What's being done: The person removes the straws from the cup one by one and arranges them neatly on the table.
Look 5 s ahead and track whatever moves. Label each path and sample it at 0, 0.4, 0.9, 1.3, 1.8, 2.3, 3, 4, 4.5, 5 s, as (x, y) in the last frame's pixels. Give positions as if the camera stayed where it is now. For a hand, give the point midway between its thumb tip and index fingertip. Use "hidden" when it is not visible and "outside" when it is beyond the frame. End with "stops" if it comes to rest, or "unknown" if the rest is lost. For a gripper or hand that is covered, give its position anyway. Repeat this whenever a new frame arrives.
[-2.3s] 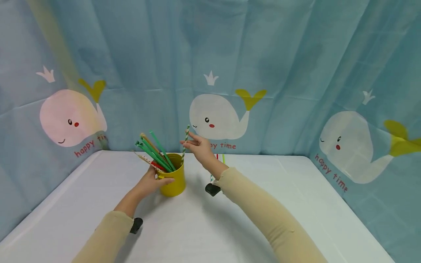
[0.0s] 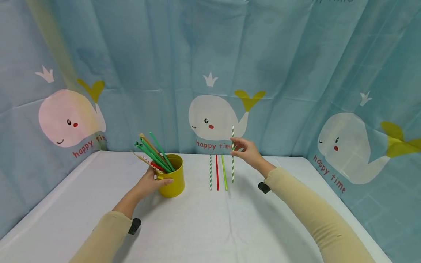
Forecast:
green and white striped straw: (233, 154) (236, 165) (234, 171) stops
right hand: (226, 146) (229, 156) (227, 164) (226, 166) (226, 173) (225, 174) (224, 173) (225, 171) (225, 169) (200, 160)

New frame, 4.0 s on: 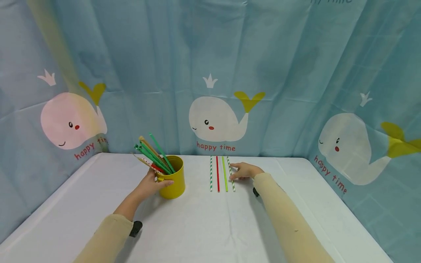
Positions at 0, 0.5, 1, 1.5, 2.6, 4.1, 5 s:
red straw: (159, 169) (159, 169) (159, 169) (159, 169) (165, 170) (200, 144) (227, 151)
right hand: (225, 172) (226, 170) (200, 161) (161, 167) (161, 172) (198, 140) (226, 139)

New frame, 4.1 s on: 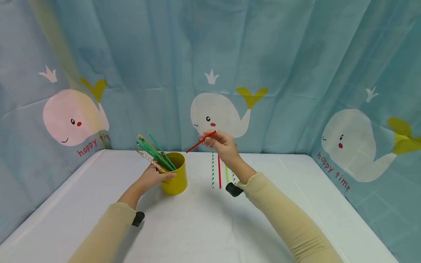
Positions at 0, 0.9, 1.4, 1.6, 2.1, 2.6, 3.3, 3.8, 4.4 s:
red straw: (201, 142) (228, 148) (235, 152) (239, 152) (241, 155) (240, 167) (238, 171) stops
right hand: (200, 137) (227, 136) (230, 142) (235, 143) (236, 148) (235, 160) (233, 167) stops

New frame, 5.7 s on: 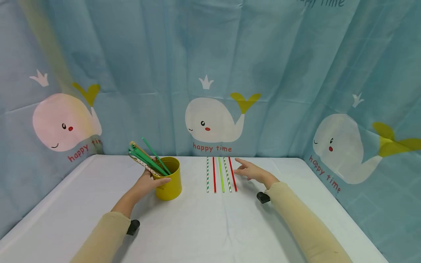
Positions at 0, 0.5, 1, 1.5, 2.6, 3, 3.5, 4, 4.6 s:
white patterned straw: (151, 170) (151, 170) (151, 170) (151, 170) (153, 171) (161, 170) (173, 160) (189, 145) (212, 149)
right hand: (231, 165) (213, 158) (184, 159) (162, 162) (148, 173) (155, 173) (165, 159) (188, 133) (209, 137)

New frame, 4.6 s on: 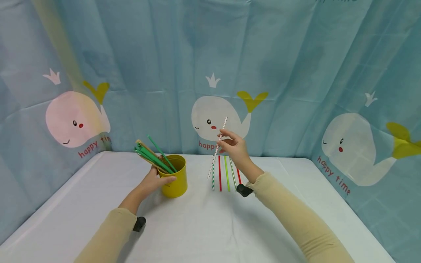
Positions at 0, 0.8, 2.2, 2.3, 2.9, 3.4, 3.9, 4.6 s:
white patterned straw: (218, 148) (243, 153) (248, 175) (248, 176) (250, 179) (248, 175) (246, 173) (244, 173)
right hand: (215, 136) (237, 144) (241, 167) (241, 168) (245, 177) (241, 174) stops

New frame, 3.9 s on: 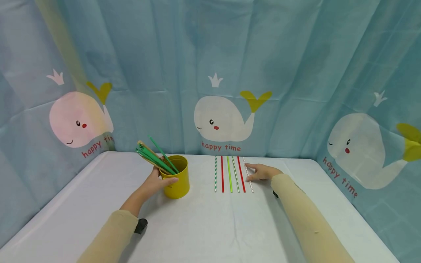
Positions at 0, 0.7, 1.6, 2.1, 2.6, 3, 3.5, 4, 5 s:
brown paper-wrapped straw: (156, 156) (156, 156) (156, 156) (156, 156) (156, 156) (156, 156) (156, 163) (163, 168) (183, 147)
left hand: (163, 167) (163, 167) (166, 171) (167, 171) stops
right hand: (242, 172) (243, 173) (237, 163) (208, 155) (179, 154) (157, 161) (154, 169) (158, 171) (176, 145)

